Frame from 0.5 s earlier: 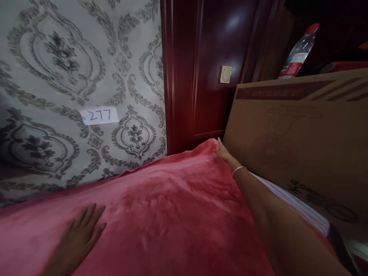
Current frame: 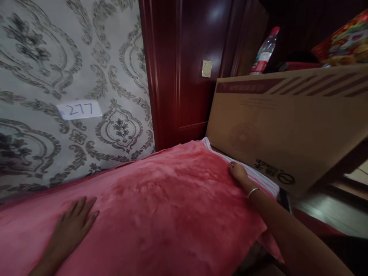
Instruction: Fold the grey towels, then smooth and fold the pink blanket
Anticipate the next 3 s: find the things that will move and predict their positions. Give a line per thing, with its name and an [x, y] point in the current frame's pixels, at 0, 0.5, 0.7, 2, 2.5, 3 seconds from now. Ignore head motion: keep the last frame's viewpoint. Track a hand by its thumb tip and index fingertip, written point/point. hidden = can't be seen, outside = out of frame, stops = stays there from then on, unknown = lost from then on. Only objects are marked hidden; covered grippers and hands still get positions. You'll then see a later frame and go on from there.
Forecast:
pink plush blanket: [127, 222] [115, 228] [115, 237] [148, 267] [137, 253] [142, 242]
right hand: [230, 166]/[229, 164] [246, 179]/[247, 179] [251, 179]/[250, 179] unknown

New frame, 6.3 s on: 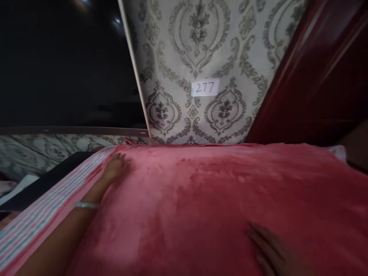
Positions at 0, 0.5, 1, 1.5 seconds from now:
pink plush blanket: [219, 203] [209, 214] [223, 226] [234, 210]
left hand: [128, 161]/[127, 156] [166, 237]/[169, 212] [170, 230]/[171, 212] [247, 263]/[248, 235]
right hand: [262, 257]/[250, 233] [300, 267]/[286, 235] outside/[313, 246] outside

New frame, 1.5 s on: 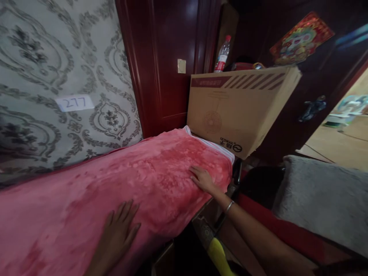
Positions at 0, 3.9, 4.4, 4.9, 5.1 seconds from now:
pink plush blanket: [124, 195] [124, 207] [122, 209] [120, 211] [120, 212]
left hand: [134, 223]/[138, 206] [67, 245]/[69, 225] [89, 235]/[89, 217] outside outside
right hand: [192, 175]/[190, 168] [171, 169]/[173, 163] [123, 217]/[121, 202] stops

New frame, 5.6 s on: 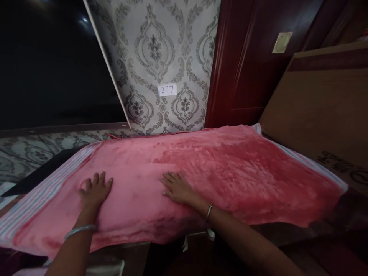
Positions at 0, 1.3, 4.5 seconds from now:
pink plush blanket: [181, 176] [182, 172] [187, 161]
left hand: [109, 178]/[102, 173] [167, 168]/[167, 160] [161, 167]/[161, 161]
right hand: [161, 193]/[160, 180] [175, 189]/[174, 175] [274, 150]/[275, 147]

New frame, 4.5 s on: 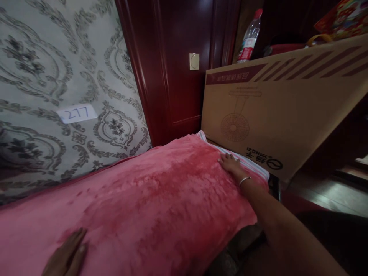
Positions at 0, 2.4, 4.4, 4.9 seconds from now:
pink plush blanket: [127, 215] [121, 232] [125, 221] [125, 231]
left hand: [77, 250]/[83, 233] outside/[41, 249] outside outside
right hand: [218, 160]/[219, 155] [142, 215]/[141, 199] [132, 224]/[128, 210] [129, 224]/[128, 209]

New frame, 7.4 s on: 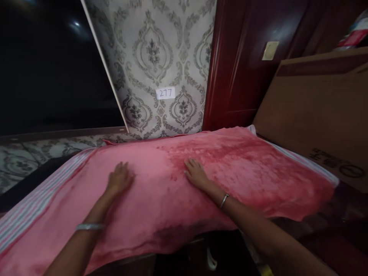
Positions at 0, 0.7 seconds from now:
left hand: [128, 173]/[125, 164] [171, 169]/[169, 161]
right hand: [184, 172]/[184, 162] [229, 154]/[227, 149]

